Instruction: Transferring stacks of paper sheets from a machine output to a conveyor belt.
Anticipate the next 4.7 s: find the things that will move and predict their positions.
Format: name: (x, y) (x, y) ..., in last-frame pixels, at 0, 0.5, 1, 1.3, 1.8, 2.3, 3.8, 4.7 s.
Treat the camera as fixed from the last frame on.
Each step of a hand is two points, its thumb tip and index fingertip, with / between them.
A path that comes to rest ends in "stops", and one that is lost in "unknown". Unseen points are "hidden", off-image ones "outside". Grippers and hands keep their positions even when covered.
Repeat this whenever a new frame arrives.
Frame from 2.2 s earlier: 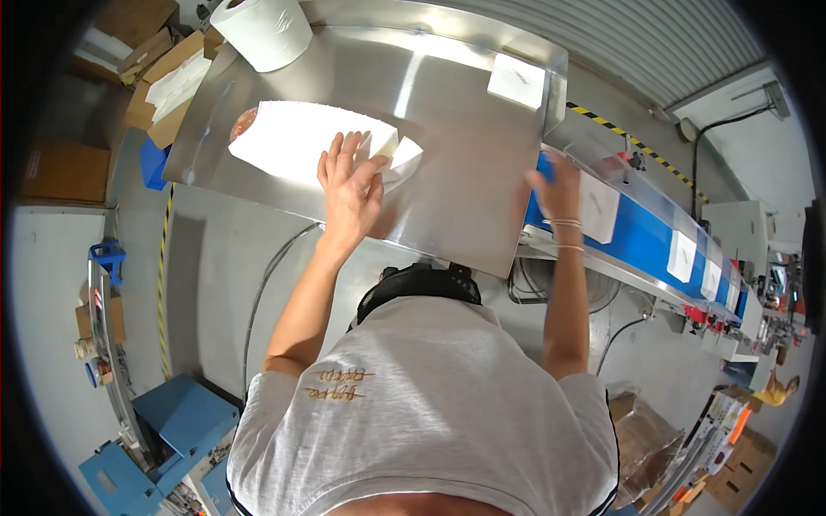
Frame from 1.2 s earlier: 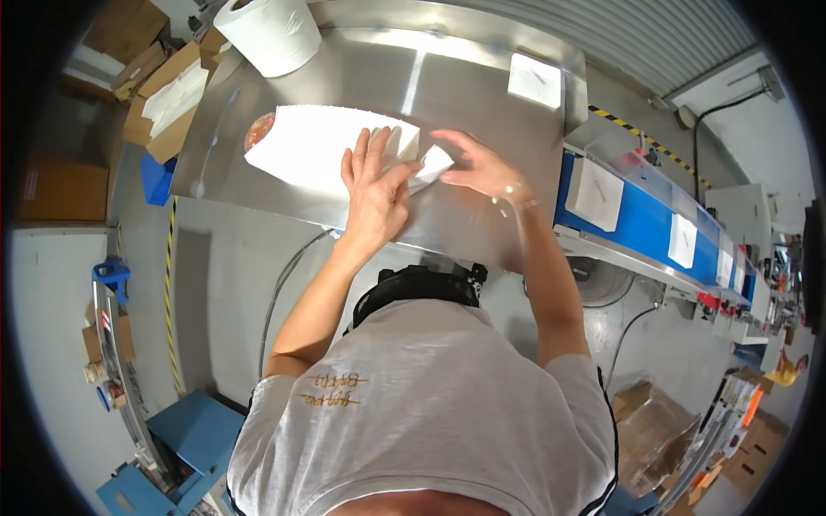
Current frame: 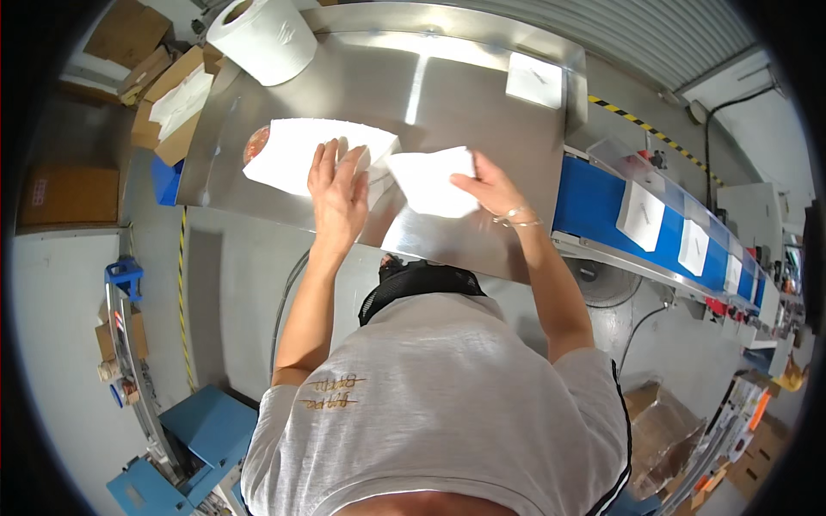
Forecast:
small stack of white paper sheets: (435, 181) (689, 265) (689, 265) (689, 265) (689, 265) (689, 265) hidden hidden
small stack of white paper sheets: hidden (239, 189) (470, 179) (599, 205) (640, 238) (640, 238) (640, 238) hidden
small stack of white paper sheets: hidden hidden hidden hidden (409, 181) (609, 211) (712, 255) (712, 255)
small stack of white paper sheets: hidden hidden hidden hidden hidden hidden (491, 173) (666, 235)
left hand: (366, 180)/(365, 154) (360, 182)/(369, 164) (354, 178)/(357, 154) (359, 181)/(369, 162) (353, 181)/(352, 155) (354, 180)/(366, 162) (324, 171)/(326, 146) (324, 169)/(320, 144)
right hand: (456, 176)/(456, 165) (546, 181)/(565, 160) (501, 165)/(503, 163) (600, 191)/(623, 189) (445, 176)/(445, 164) (561, 184)/(578, 167) (514, 159)/(517, 158) (446, 165)/(450, 155)

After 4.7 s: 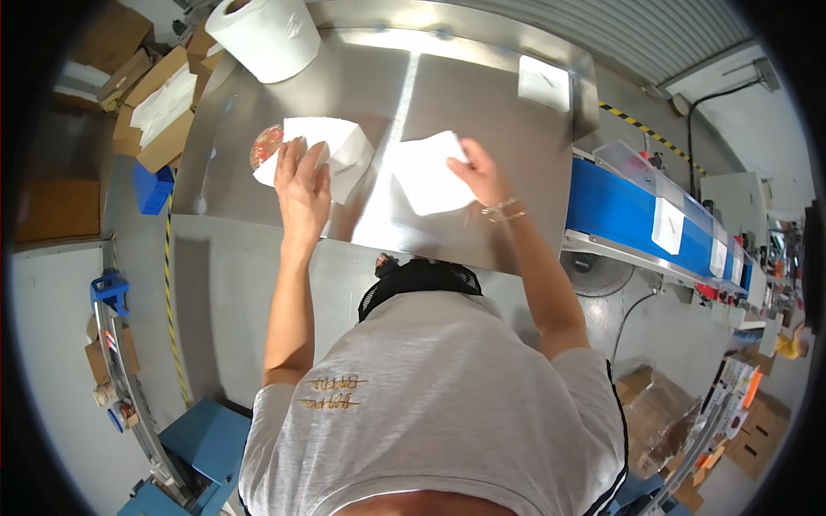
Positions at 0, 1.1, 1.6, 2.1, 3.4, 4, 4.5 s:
short row of folded white paper sheets: (316, 155) (314, 162) (304, 157) (320, 152) (433, 155) (509, 177) (498, 155)
small stack of white paper sheets: (432, 173) (704, 258) (704, 258) (704, 258) hidden hidden hidden
small stack of white paper sheets: hidden hidden (352, 163) (547, 174) (674, 215) stops
small stack of white paper sheets: hidden hidden hidden hidden (573, 181) (684, 218) (684, 218)
left hand: (325, 170)/(321, 143) (323, 184)/(329, 158) (334, 183)/(340, 161) (322, 164)/(329, 141) (410, 175)/(398, 148) (488, 200)/(508, 173) (485, 191)/(493, 162)
right hand: (449, 162)/(452, 152) (373, 157)/(372, 129) (376, 165)/(370, 135) (578, 173)/(572, 170) (582, 170)/(584, 170) (583, 195)/(594, 169) (542, 191)/(537, 169)

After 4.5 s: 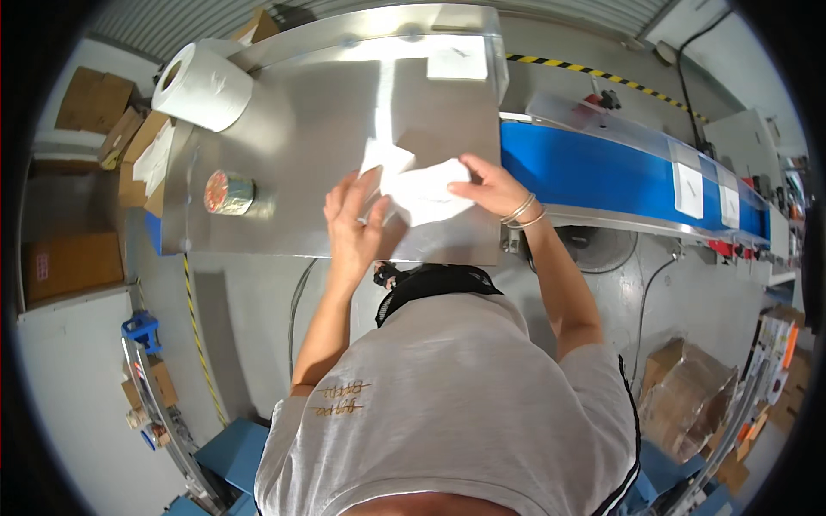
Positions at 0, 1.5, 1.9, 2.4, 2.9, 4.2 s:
short row of folded white paper sheets: (383, 165) (367, 175) hidden hidden hidden hidden
small stack of white paper sheets: (429, 191) (753, 194) (753, 194) (753, 194) hidden hidden
small stack of white paper sheets: hidden (520, 158) (644, 169) (644, 169) (644, 169) hidden
small stack of white paper sheets: hidden hidden (432, 169) (482, 179) (623, 151) (623, 151)
left hand: (381, 202)/(378, 174) (351, 192)/(341, 167) (401, 183)/(413, 165) (437, 174)/(434, 155) (410, 177)/(411, 174) (405, 163)/(410, 159)
right hand: (453, 183)/(448, 162) (536, 144)/(537, 142) (573, 147)/(582, 130) (506, 154)/(501, 145) (656, 161)/(669, 167) (382, 321)/(388, 319)

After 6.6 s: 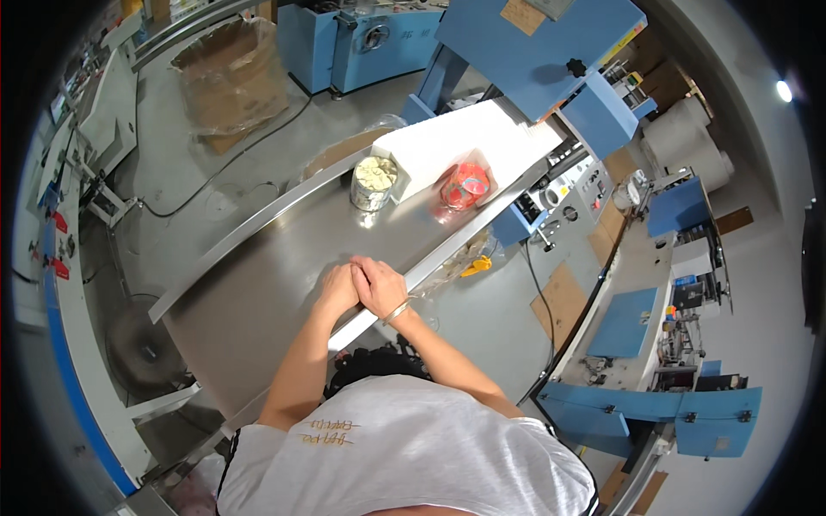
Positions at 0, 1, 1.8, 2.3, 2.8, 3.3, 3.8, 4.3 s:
left hand: (362, 279)/(357, 279) (314, 268)/(309, 275) (357, 352)/(352, 353) (371, 424)/(369, 417) (350, 405)/(347, 403) (350, 401)/(347, 401) (338, 381)/(337, 384) (374, 289)/(336, 276)
right hand: (356, 269)/(356, 261) (434, 250)/(429, 245) (417, 291)/(411, 282) (338, 361)/(338, 349) (318, 342)/(319, 333) (323, 339)/(326, 337) (327, 358)/(322, 346) (398, 215)/(395, 192)

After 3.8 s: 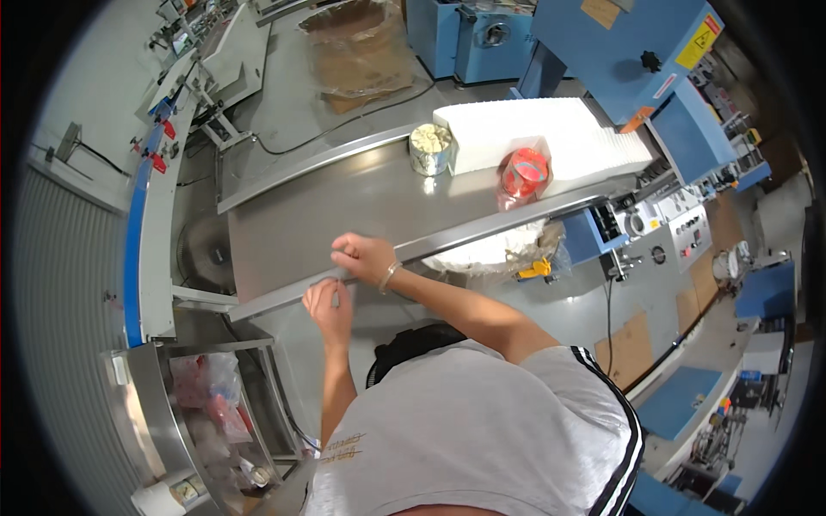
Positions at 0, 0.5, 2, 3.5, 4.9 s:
metal can with pale yellow top: (430, 148) (426, 144) (443, 194) stops
long row of folded white paper sheets: (506, 129) (506, 129) (509, 126) (504, 132) (396, 157)
left hand: (340, 284)/(338, 286) (397, 213)/(365, 191) (454, 117)/(444, 123) (454, 122)/(433, 129) (345, 157)/(326, 156)
right hand: (336, 257)/(338, 248) (433, 155)/(432, 135) (579, 109)/(578, 101) (566, 102)/(571, 106) (451, 134)/(473, 147)

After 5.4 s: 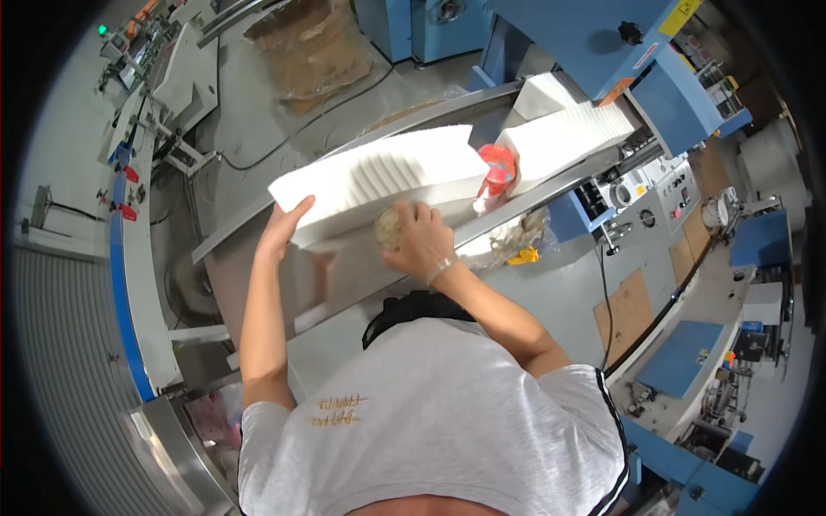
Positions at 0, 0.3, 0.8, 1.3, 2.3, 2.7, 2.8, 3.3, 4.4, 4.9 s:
metal can with pale yellow top: (396, 230) (484, 96) (516, 95) (520, 144) (520, 144) (520, 144) hidden hidden hidden hidden
long row of folded white paper sheets: (379, 179) (376, 181) (373, 182) (356, 204) (329, 279) (315, 293) (290, 312) (172, 449) (194, 486) (168, 482)
left hand: (312, 199)/(297, 189) (306, 202)/(289, 195) (303, 206)/(287, 198) (301, 221)/(292, 206) (272, 310)/(277, 293) (274, 319)/(266, 299) (256, 339)/(246, 318) (184, 480)/(182, 472) outside (151, 442)/(149, 461)
right hand: (388, 247)/(408, 200) (467, 117)/(500, 72) (499, 111)/(503, 108) (424, 177)/(448, 180) (412, 249)/(422, 240) (374, 273)/(374, 250) (344, 287)/(343, 258) (164, 421)/(159, 403) (160, 456)/(165, 452) (149, 435)/(157, 440)

